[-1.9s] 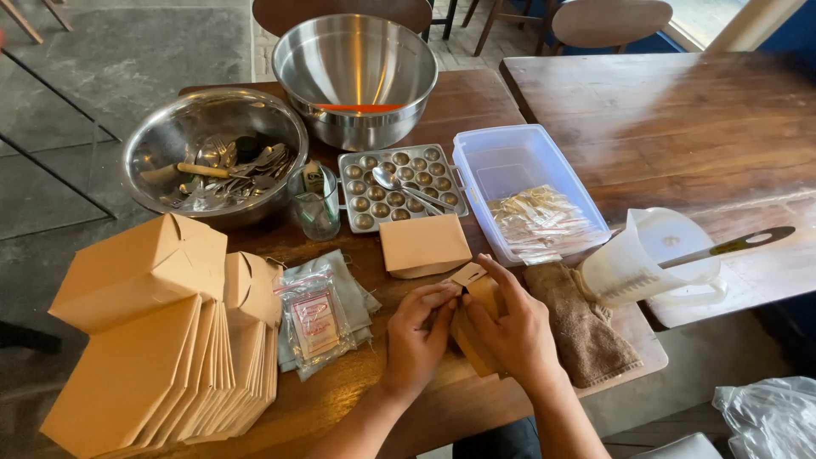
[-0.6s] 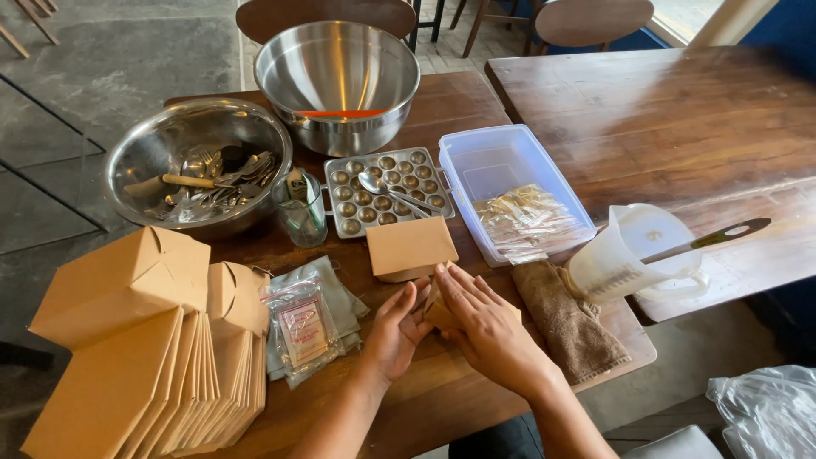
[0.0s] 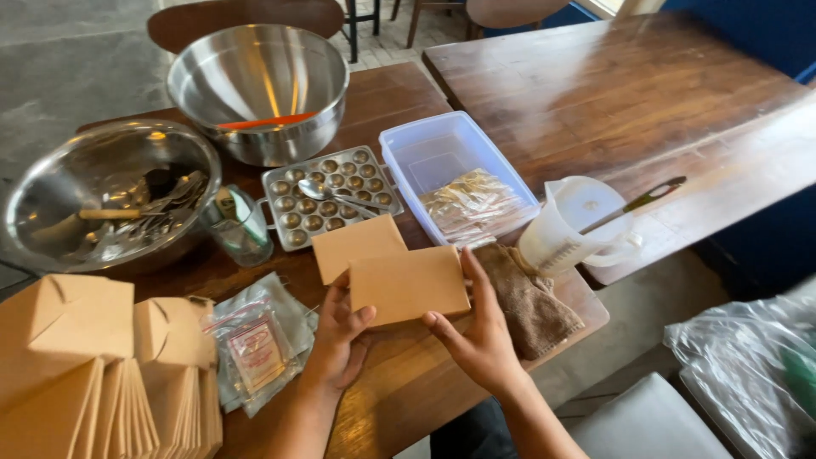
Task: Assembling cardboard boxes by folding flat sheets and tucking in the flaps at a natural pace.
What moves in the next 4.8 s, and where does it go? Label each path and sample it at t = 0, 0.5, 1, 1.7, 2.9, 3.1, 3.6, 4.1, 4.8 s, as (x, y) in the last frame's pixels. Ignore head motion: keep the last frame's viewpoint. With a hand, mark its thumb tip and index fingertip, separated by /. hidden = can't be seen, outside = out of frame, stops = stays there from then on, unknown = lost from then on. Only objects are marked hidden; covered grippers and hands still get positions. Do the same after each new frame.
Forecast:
closed brown cardboard box: (408, 287) (431, 295) (426, 305) (396, 298) (348, 252) (352, 244) (358, 240) (355, 235) (334, 262)
left hand: (369, 310)/(357, 270) (408, 342)/(389, 293) (392, 311)/(384, 279) (370, 326)/(359, 269) (349, 289)/(297, 247) (339, 281)/(319, 253) (340, 284)/(316, 255) (333, 280)/(314, 255) outside
right hand: (428, 315)/(466, 249) (464, 306)/(468, 266) (473, 303)/(467, 263) (428, 327)/(429, 264) (390, 232)/(391, 200) (402, 208)/(392, 191) (386, 240)/(397, 213) (387, 237)/(392, 209) (296, 365)/(294, 367)

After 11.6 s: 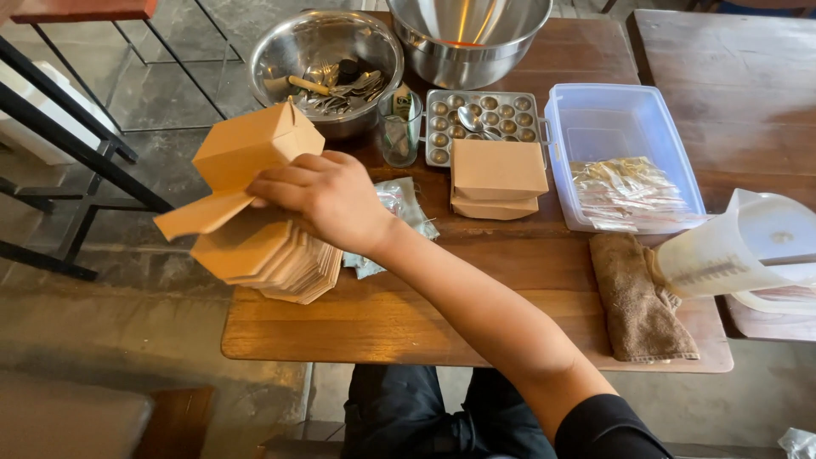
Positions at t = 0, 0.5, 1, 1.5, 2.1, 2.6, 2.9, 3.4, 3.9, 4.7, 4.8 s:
brown cardboard clamshell box: (236, 179) (242, 171) (244, 163) (222, 153) (481, 165) (517, 256) (499, 249) (492, 255) (499, 258) (496, 263) (496, 266)
left hand: (172, 294)/(22, 231) (288, 260)/(176, 237) (294, 279)/(253, 249) (300, 291)/(264, 278) (378, 313)/(333, 249) (505, 219)/(508, 173) (482, 207)/(490, 181) (461, 203)/(469, 185) (477, 208)/(479, 192) (459, 202)/(474, 198) (460, 203)/(471, 203)
right hand: (262, 199)/(254, 189) (282, 182)/(275, 169) (291, 160)/(284, 166) (265, 148)/(263, 150) (602, 144)/(585, 165) (542, 216)/(552, 176) (536, 211)/(544, 189) (534, 211)/(531, 198) (543, 208)/(540, 199) (550, 217)/(540, 209) (549, 214)/(537, 209)

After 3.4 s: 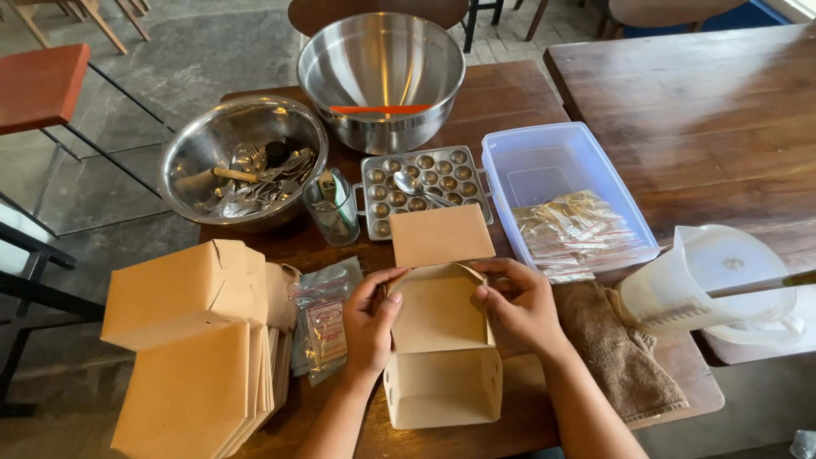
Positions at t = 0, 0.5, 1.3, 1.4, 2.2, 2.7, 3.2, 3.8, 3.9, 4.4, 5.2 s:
brown cardboard clamshell box: (441, 347) (450, 347) (447, 354) (447, 358) (459, 331) (472, 290) (420, 228) (434, 243) (439, 246) (423, 238) (438, 238)
left hand: (397, 296)/(404, 271) (410, 306)/(414, 279) (392, 300)/(409, 289) (394, 299)/(407, 295) (416, 322)/(411, 315) (430, 280)/(439, 271) (410, 273)/(424, 263) (407, 282)/(419, 273) (421, 286)/(432, 274) (448, 285)/(455, 281) (436, 279)/(442, 280)
right hand: (476, 290)/(473, 270) (487, 279)/(484, 267) (496, 288)/(485, 279) (495, 286)/(483, 279) (482, 293)/(470, 276) (498, 272)/(494, 259) (494, 255)/(497, 244) (520, 261)/(516, 255) (490, 286)/(487, 253) (478, 266)/(484, 266) (469, 265)/(472, 262)

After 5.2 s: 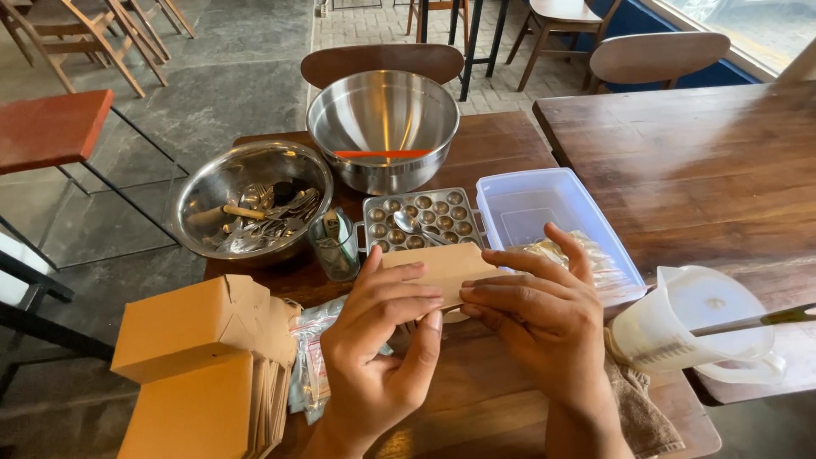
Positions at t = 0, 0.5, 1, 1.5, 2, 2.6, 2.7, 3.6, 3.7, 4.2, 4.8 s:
brown cardboard clamshell box: (436, 275) (426, 287) (432, 308) (428, 287) (409, 263) (384, 267) (376, 275) (394, 287) (397, 287) (422, 271) (376, 222)
left hand: (435, 312)/(440, 313) (346, 286)/(347, 283) (395, 266)/(402, 246) (368, 252)/(357, 222) (305, 234)/(314, 204) (299, 238)/(322, 214) (303, 238)/(323, 212) (319, 226)/(330, 203) (326, 228)/(332, 207) (356, 236)/(370, 222) (330, 245)/(329, 214)
right hand: (464, 300)/(467, 298) (489, 292)/(494, 228) (466, 273)/(465, 250) (507, 244)/(514, 186) (504, 243)/(465, 226) (436, 290)/(415, 248) (422, 293)/(405, 267) (431, 308)/(428, 296) (429, 308)/(428, 291) (480, 275)/(482, 276) (448, 316)/(461, 258)

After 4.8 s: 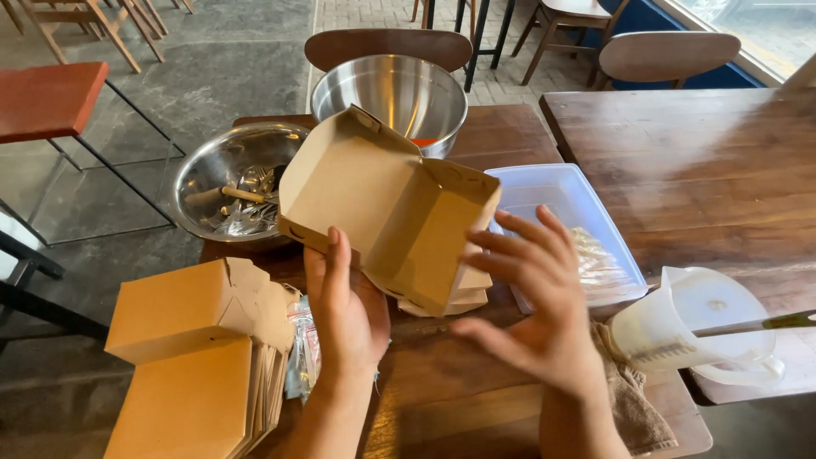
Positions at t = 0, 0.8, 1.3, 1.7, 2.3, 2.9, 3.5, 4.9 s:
brown cardboard clamshell box: (385, 210) (505, 187) (503, 214) (477, 243) (415, 222) (458, 272) (439, 257) (464, 220)
left hand: (337, 232)/(336, 201) (444, 272)/(442, 249) (440, 275)/(445, 257) (423, 256)/(429, 245) (355, 245)/(366, 243) (455, 298)/(453, 282) (453, 298)/(454, 296) (453, 303)/(452, 266)
right hand: (457, 310)/(471, 251) (461, 277)/(444, 270) (459, 281)/(453, 272) (455, 272)/(449, 280) (423, 330)/(424, 303) (481, 293)/(482, 295) (471, 301)/(471, 292) (492, 306)/(487, 286)

